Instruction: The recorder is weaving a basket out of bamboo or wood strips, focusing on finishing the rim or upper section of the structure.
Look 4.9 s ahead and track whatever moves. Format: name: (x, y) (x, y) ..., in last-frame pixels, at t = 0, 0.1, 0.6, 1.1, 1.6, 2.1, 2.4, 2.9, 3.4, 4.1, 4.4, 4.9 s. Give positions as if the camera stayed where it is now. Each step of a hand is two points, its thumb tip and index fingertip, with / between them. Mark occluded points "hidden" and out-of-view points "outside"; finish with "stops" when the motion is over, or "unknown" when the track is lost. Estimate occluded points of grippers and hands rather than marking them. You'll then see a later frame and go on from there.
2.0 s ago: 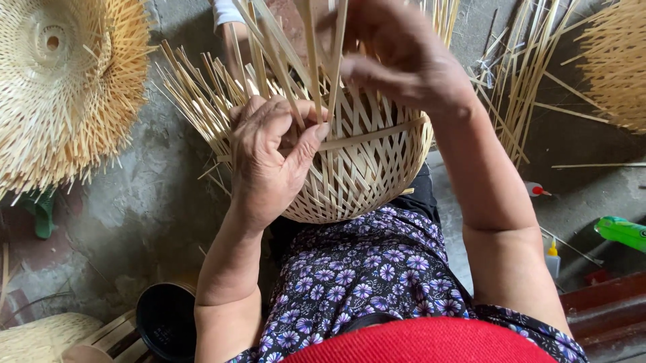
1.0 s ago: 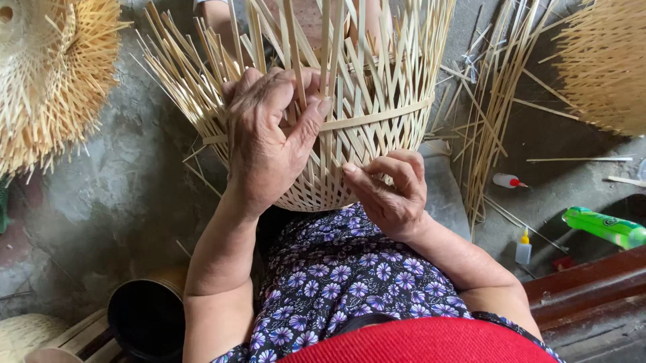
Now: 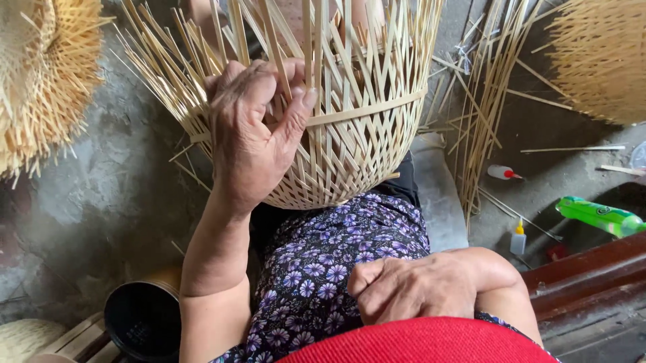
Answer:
unfinished woven bamboo basket: (313, 106) (312, 108) (315, 105) (313, 108) (318, 100) (313, 107) (310, 108) (312, 111) (315, 106) (329, 101) stops
left hand: (317, 90)/(303, 79) (316, 91)/(305, 79) (317, 90)/(302, 78) (316, 94)/(306, 81) (314, 80)/(305, 65) (311, 88)/(306, 75) (305, 94)/(302, 72) (312, 100)/(303, 72) (316, 102)/(302, 73) (312, 93)/(296, 67) (315, 91)/(300, 69) (313, 95)/(302, 66)
right hand: (434, 334)/(417, 325) (436, 337)/(422, 322) (454, 343)/(445, 313) (361, 201)/(368, 193) (352, 221)/(348, 211) (344, 206)/(341, 173) (337, 200)/(333, 155) (335, 198)/(329, 157) (366, 177)/(370, 162) (375, 174)/(382, 164) (356, 173)/(366, 160) (357, 172)/(366, 164)

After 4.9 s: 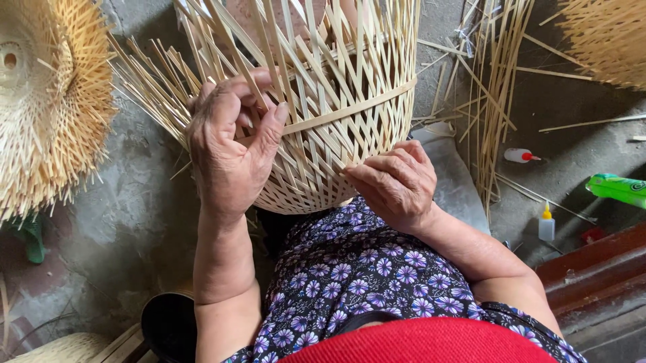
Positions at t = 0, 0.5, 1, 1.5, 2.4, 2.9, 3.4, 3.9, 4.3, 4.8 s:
unfinished woven bamboo basket: (303, 109) (295, 114) (291, 122) (285, 124) (314, 106) (313, 113) (296, 139) (276, 124) stops
long thin bamboo strip: hidden hidden hidden hidden hidden hidden (502, 77) (491, 87) (468, 89) (375, 85)
left hand: (289, 106)/(272, 80) (290, 112)/(274, 87) (280, 109)/(276, 89) (275, 106)/(281, 93) (275, 120)/(262, 105) (272, 137)/(246, 131) (263, 154)/(247, 144) (281, 120)/(265, 111) (283, 116)/(266, 106) (285, 115)/(268, 102)
right hand: (346, 175)/(352, 166) (340, 157)/(345, 155) (343, 153)/(350, 158) (477, 94)/(483, 95) (502, 16)/(508, 31) (490, 92)/(494, 90) (484, 112)/(481, 117) (470, 157)/(481, 123) (417, 181)/(422, 166) (396, 184)/(387, 176)

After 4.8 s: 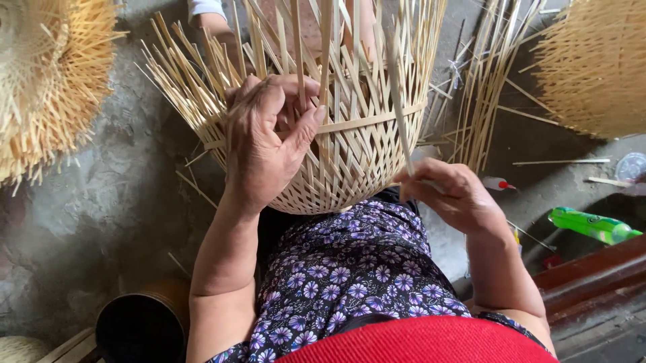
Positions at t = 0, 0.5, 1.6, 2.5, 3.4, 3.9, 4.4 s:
unfinished woven bamboo basket: (318, 113) (319, 115) (323, 114) (329, 116) (331, 114) stops
long thin bamboo strip: (397, 96) (351, 123) (355, 171) (353, 171) (352, 166) (352, 158) (352, 157)
left hand: (325, 109)/(312, 94) (333, 108)/(314, 100) (331, 106)/(315, 101) (334, 109)/(317, 101) (335, 109)/(321, 103) (333, 139)/(325, 92) (329, 133)/(325, 93)
right hand: (406, 189)/(398, 181) (411, 185)/(411, 163) (394, 202)/(408, 211) (378, 198)/(394, 211) (366, 185)/(381, 192) (368, 178)/(384, 180) (364, 174)/(384, 179)

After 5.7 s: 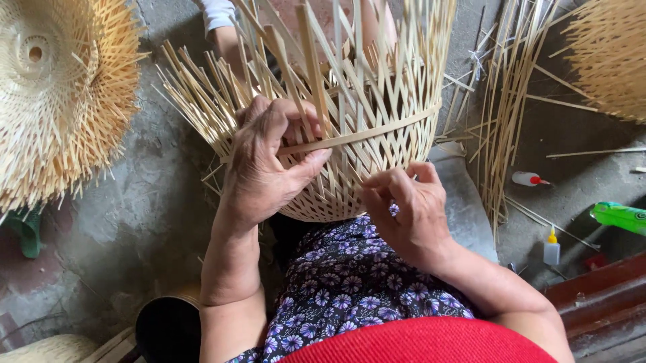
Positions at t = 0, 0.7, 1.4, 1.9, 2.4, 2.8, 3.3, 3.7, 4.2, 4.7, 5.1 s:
unfinished woven bamboo basket: (325, 126) (315, 133) (306, 135) (303, 135) (298, 137) (308, 130) (307, 131) (299, 137) (300, 134) (308, 128) (308, 127)
long thin bamboo strip: (348, 169) (354, 168) (348, 166) (346, 160) (351, 160) (345, 157) (340, 154) (340, 155) (327, 150) (324, 137) (319, 134)
left hand: (327, 147)/(311, 116) (333, 158)/(311, 113) (288, 118)/(291, 87) (278, 112)/(258, 76) (277, 117)/(234, 80) (287, 116)/(258, 77) (289, 114)/(264, 76) (275, 108)/(237, 70) (287, 98)/(267, 75) (288, 99)/(275, 85) (290, 99)/(271, 88)
right hand: (364, 190)/(370, 189) (366, 194)/(382, 196) (367, 197)/(378, 195) (371, 195)/(379, 189) (376, 201)/(382, 198) (364, 194)/(375, 189) (361, 187)/(371, 188) (371, 197)/(380, 195) (368, 197)/(378, 197) (365, 190)/(377, 192) (358, 185)/(367, 184)

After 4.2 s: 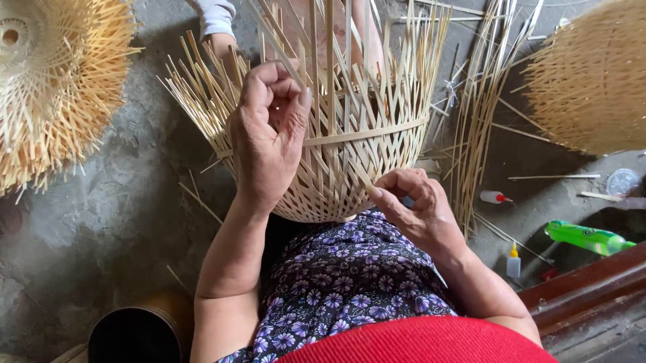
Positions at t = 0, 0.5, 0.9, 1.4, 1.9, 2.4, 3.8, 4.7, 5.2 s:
unfinished woven bamboo basket: (317, 127) (326, 122) (326, 120) (330, 128) (334, 119) (338, 118) (349, 121) (358, 114) (365, 107)
long thin bamboo strip: (338, 146) (337, 133) (333, 130) hidden hidden hidden hidden hidden hidden
left hand: (308, 91)/(292, 68) (311, 92)/(299, 77) (312, 92)/(295, 81) (292, 90)/(294, 77) (346, 169)/(346, 161) (354, 184)/(367, 171) (356, 186)/(368, 183) (361, 177)/(376, 169) (364, 175)/(381, 168)
right hand: (372, 195)/(380, 196) (369, 189)/(379, 192) (363, 183)/(372, 182) (309, 100)/(314, 64) (301, 83)/(307, 76) (297, 73)/(305, 60) (298, 68)/(304, 67) (318, 48)/(320, 44) (327, 40)/(325, 46)

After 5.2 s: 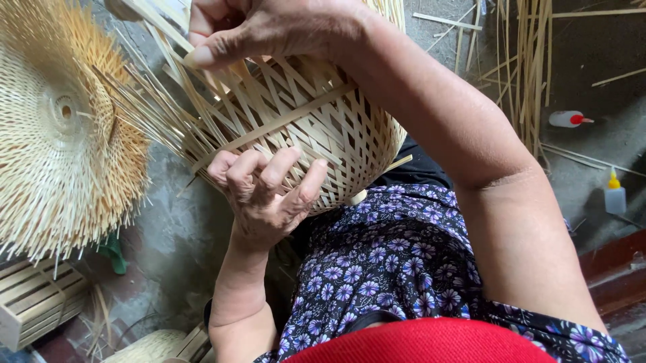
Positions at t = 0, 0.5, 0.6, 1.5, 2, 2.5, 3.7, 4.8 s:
unfinished woven bamboo basket: (281, 109) (281, 108) (282, 107) (290, 100) (291, 101) (299, 104) (302, 104) (297, 104)
left hand: (318, 173)/(323, 166) (308, 166)/(310, 162) (308, 164)/(312, 162) (328, 165)/(316, 154) (331, 174)/(319, 164) (335, 178)/(328, 163) (335, 183)/(337, 167) (338, 182)/(329, 166)
right hand: (193, 69)/(213, 66) (193, 68)/(209, 61) (190, 64)/(209, 58) (199, 66)/(213, 57) (200, 69)/(215, 62) (207, 77)/(221, 68) (222, 88)/(233, 77) (207, 73)/(221, 69)

